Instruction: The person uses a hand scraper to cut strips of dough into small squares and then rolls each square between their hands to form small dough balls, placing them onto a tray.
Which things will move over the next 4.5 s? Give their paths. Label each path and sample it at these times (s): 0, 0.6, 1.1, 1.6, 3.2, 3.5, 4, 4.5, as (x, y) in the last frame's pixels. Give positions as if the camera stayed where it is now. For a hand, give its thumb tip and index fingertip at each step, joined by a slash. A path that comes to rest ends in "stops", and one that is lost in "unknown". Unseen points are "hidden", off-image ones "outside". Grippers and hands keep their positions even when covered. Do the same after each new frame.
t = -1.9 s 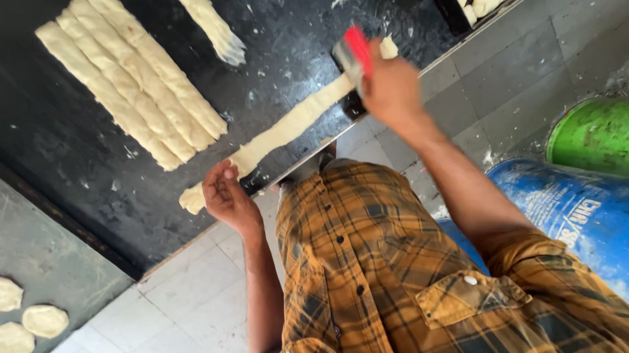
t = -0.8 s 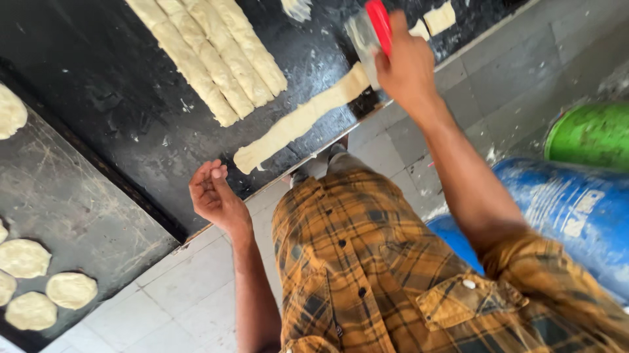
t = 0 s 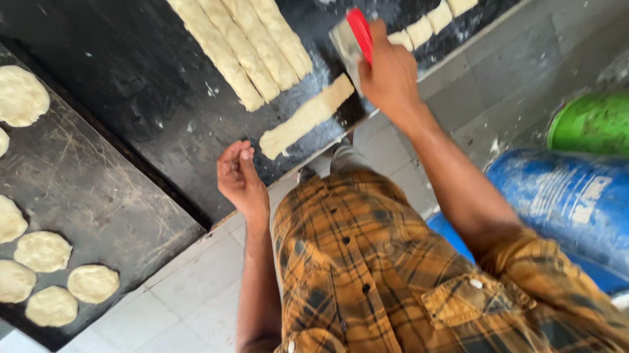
dough scraper with red handle: (351, 44) (304, 98) (275, 124) hidden (184, 145) stops
small dough piece: hidden hidden (272, 140) (274, 158) (170, 217) stops
small dough piece: (450, 6) (450, 6) (450, 6) (450, 6) (287, 143) (317, 132) (408, 16) hidden
left hand: (243, 149)/(238, 142) (248, 151)/(244, 145) (269, 149)/(256, 135) (272, 164)/(249, 144) (267, 155)/(282, 134) (313, 151)/(322, 124) (341, 100)/(328, 61) (258, 151)/(257, 135)
right hand: (361, 58)/(371, 31) (325, 112)/(326, 91) (296, 135)/(296, 116) unknown

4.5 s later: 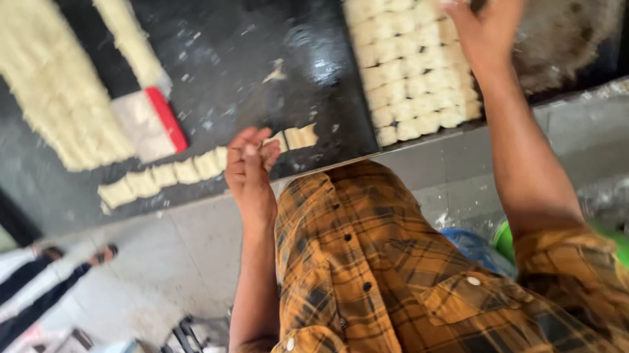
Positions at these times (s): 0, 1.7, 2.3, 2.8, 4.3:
dough scraper with red handle: (149, 125) hidden (230, 51) stops
small dough piece: (301, 136) (181, 160) (177, 151) (215, 140) (245, 155)
left hand: (249, 147)/(252, 132) (179, 158)/(185, 145) (186, 152)/(181, 138) (225, 145)/(223, 122) (240, 149)/(256, 134)

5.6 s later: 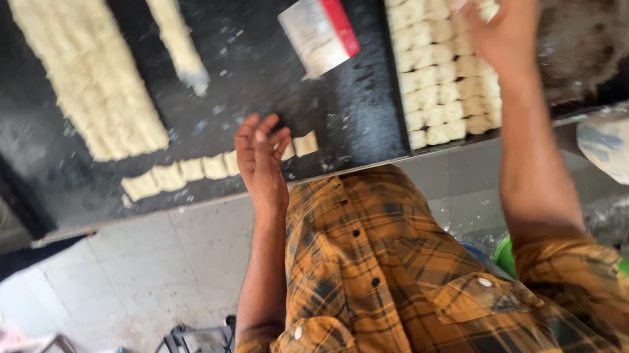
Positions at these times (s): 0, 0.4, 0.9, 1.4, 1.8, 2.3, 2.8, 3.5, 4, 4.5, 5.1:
small dough piece: (306, 144) (292, 153) (168, 170) (143, 156) (184, 159) (208, 185) (214, 190) (254, 173) hidden hidden hidden
small dough piece: (286, 150) (286, 150) (286, 150) (286, 150) (286, 150) (286, 150) (286, 150) (286, 150) (286, 150) (286, 150) (233, 156)
left hand: (259, 135)/(257, 118) (280, 147)/(276, 132) (225, 155)/(222, 144) (213, 143)/(210, 130) (250, 137)/(250, 114) (261, 155)/(269, 128) (274, 163)/(269, 142) (271, 140)/(300, 124) (307, 107)/(326, 87) (226, 135)/(236, 123) (254, 149)/(258, 137)
right hand: (447, 20)/(450, 13) (322, 146)/(326, 135) (225, 45)/(220, 37) (257, 77)/(250, 72) (260, 135)/(248, 130) (273, 172)/(263, 159) (287, 151)/(280, 135) (299, 138)/(287, 108) unknown

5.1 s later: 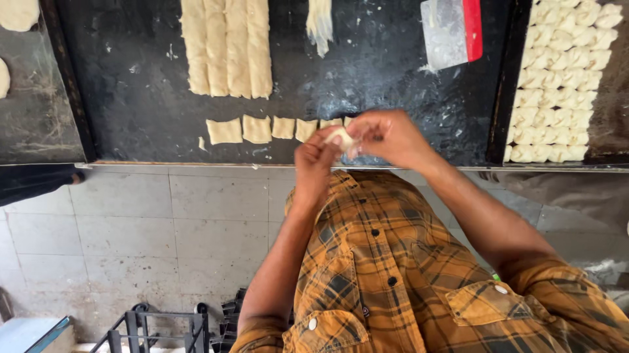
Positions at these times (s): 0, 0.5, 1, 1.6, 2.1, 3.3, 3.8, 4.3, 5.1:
small dough piece: (340, 138) (281, 117) (333, 109) (402, 143) (446, 152) (528, 127) hidden hidden hidden
small dough piece: (372, 131) (372, 131) (372, 131) (372, 131) (372, 131) (372, 131) (372, 131) (372, 131) (328, 119)
left hand: (339, 137)/(341, 126) (289, 127)/(282, 119) (331, 111)/(326, 96) (379, 138)/(380, 110) (395, 151)/(410, 133) (454, 106)/(459, 97) (421, 112)/(423, 107) (326, 115)/(333, 104) (329, 122)/(332, 113)
right hand: (355, 131)/(354, 123) (328, 30)/(328, 23) (373, 107)/(365, 84) (383, 137)/(379, 128) (417, 142)/(406, 116) (467, 140)/(469, 121) unknown

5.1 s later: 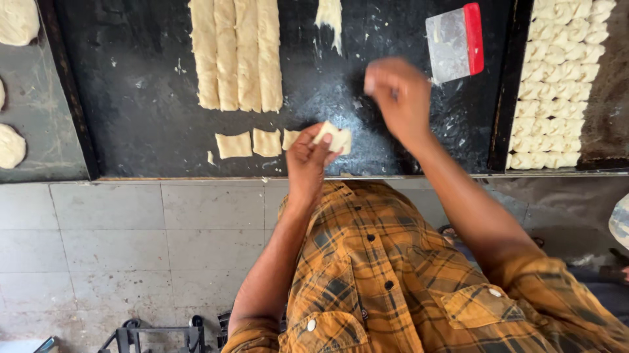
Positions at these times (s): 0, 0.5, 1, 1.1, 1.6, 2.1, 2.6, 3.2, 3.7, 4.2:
small dough piece: (332, 137) (299, 120) (343, 114) (354, 120) (367, 134) (383, 137) (378, 137) (439, 127) hidden hidden
left hand: (328, 136)/(331, 126) (295, 124)/(293, 111) (344, 116)/(343, 100) (353, 122)/(356, 104) (373, 136)/(377, 116) (390, 148)/(399, 131) (377, 140)/(386, 122) (445, 119)/(446, 102) (454, 107)/(443, 89) (308, 123)/(309, 108)
right hand: (366, 84)/(364, 77) (349, 27)/(347, 24) (363, 119)/(362, 106) (364, 130)/(367, 118) (381, 143)/(378, 134) (402, 136)/(387, 119) (383, 165)/(386, 141) (441, 139)/(443, 110) unknown

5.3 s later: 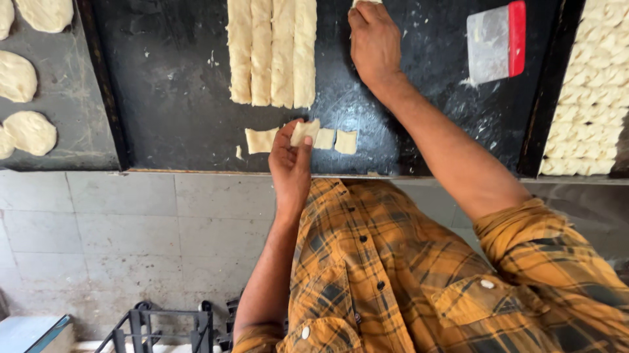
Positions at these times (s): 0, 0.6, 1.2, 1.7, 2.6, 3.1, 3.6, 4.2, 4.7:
small dough piece: (305, 132) (360, 129) (404, 151) (390, 150) (460, 142) hidden hidden hidden hidden
small dough piece: (346, 141) (346, 141) (346, 141) (346, 141) (346, 141) (346, 141) (346, 141) (343, 150) (304, 135)
left hand: (308, 139)/(301, 123) (360, 139)/(361, 110) (400, 157)/(414, 144) (399, 165)/(391, 140) (490, 147)/(471, 111) (423, 139)/(414, 123) (321, 153)/(315, 136) (341, 152)/(342, 138) (309, 140)/(303, 127)
right hand: (353, 25)/(351, 17) (375, 143)/(373, 132) (414, 169)/(426, 152) (414, 153)/(418, 138) (481, 144)/(483, 114) unknown

